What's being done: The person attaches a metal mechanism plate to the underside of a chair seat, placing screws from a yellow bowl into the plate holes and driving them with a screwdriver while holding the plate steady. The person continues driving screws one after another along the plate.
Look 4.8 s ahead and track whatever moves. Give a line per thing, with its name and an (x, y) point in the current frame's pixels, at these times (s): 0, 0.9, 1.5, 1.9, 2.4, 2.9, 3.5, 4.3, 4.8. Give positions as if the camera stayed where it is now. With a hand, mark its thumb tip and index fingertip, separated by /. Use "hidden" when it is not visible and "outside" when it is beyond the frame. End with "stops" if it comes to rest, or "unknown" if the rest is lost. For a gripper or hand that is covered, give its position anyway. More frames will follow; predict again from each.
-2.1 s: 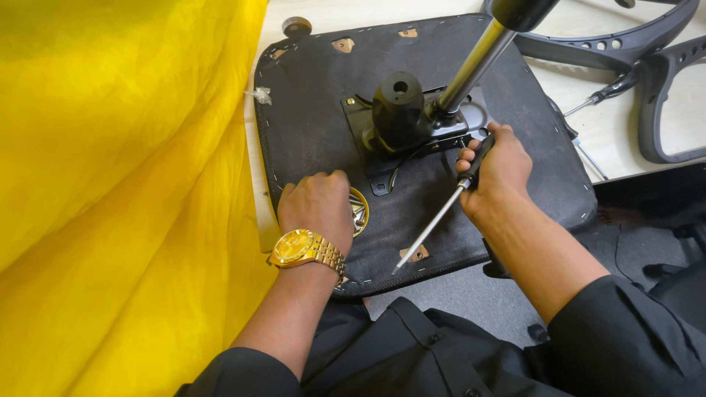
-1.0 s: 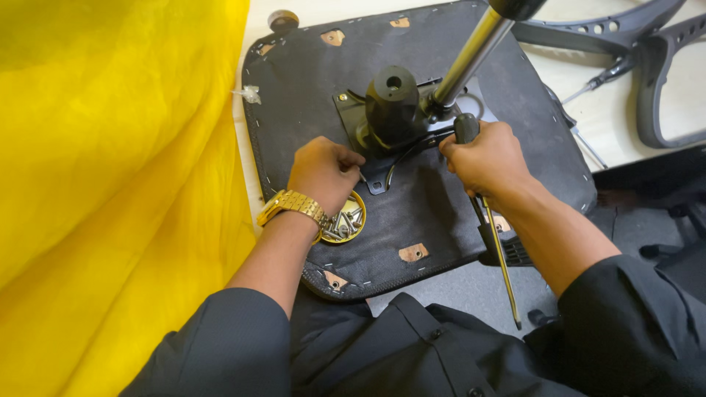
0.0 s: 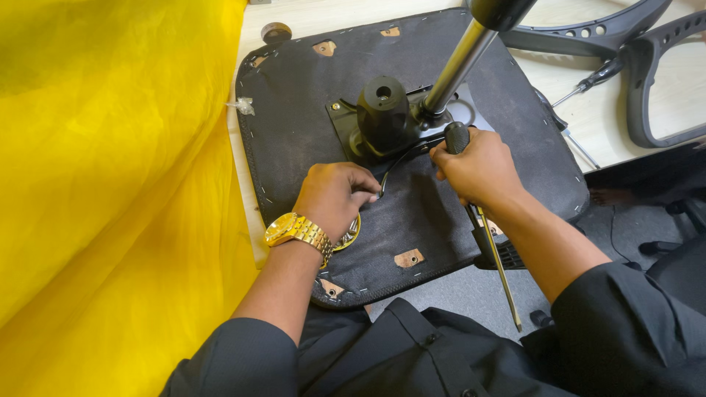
long black-handled screwdriver: (480, 210) (438, 234) (434, 233) (434, 231) (434, 226) (431, 226) (428, 227) stops
left hand: (373, 198)/(376, 189) (330, 161)/(337, 145) (334, 170)/(332, 153) (333, 173)/(331, 157) (353, 169)/(353, 149) (362, 183)/(358, 173) (366, 186)/(366, 178) (366, 186)/(367, 184) (365, 179)/(363, 170)
right hand: (437, 154)/(440, 159) (380, 182)/(401, 193) (381, 183)/(396, 182) (382, 180)/(396, 182) (381, 176)/(391, 188) (380, 175)/(391, 188) (380, 176)/(388, 186) (386, 174)/(390, 177) (387, 171)/(387, 177)

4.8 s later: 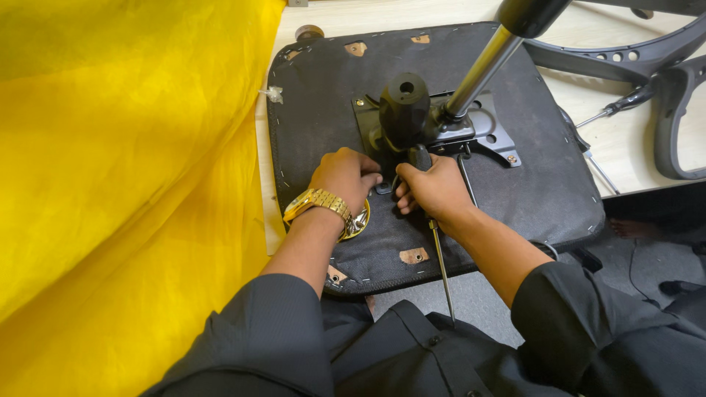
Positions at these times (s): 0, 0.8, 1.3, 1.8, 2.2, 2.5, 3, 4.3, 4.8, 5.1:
long black-handled screwdriver: (434, 225) (437, 226) (440, 170) (470, 127) (494, 135) (497, 129) (491, 131) (489, 120) (477, 119) (470, 116)
left hand: (379, 176)/(378, 167) (393, 180)/(399, 167) (395, 185)/(398, 177) (396, 186)/(395, 177) (396, 186)/(393, 176) (398, 188)/(395, 177) (399, 185)/(398, 177) stops
right hand: (401, 169)/(401, 175) (404, 168)/(406, 178) (417, 134)/(435, 100) (477, 108)/(563, 16) (513, 110)/(607, 32) (519, 106)/(614, 43) (502, 126)/(578, 46) (538, 106)/(565, 44) (498, 108)/(536, 39) (485, 97)/(521, 23)

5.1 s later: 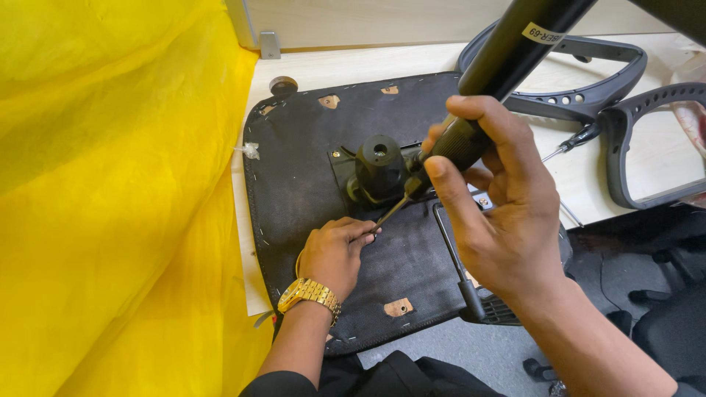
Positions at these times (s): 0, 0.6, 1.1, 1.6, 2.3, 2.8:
long black-handled screwdriver: (422, 181) (419, 178) (412, 184) (402, 191) (399, 189) (391, 195)
right hand: (436, 163)/(457, 104) (457, 173)/(471, 99) (426, 168)/(444, 124) (414, 182)/(423, 127) (420, 171)/(423, 125) (412, 178)/(403, 135)

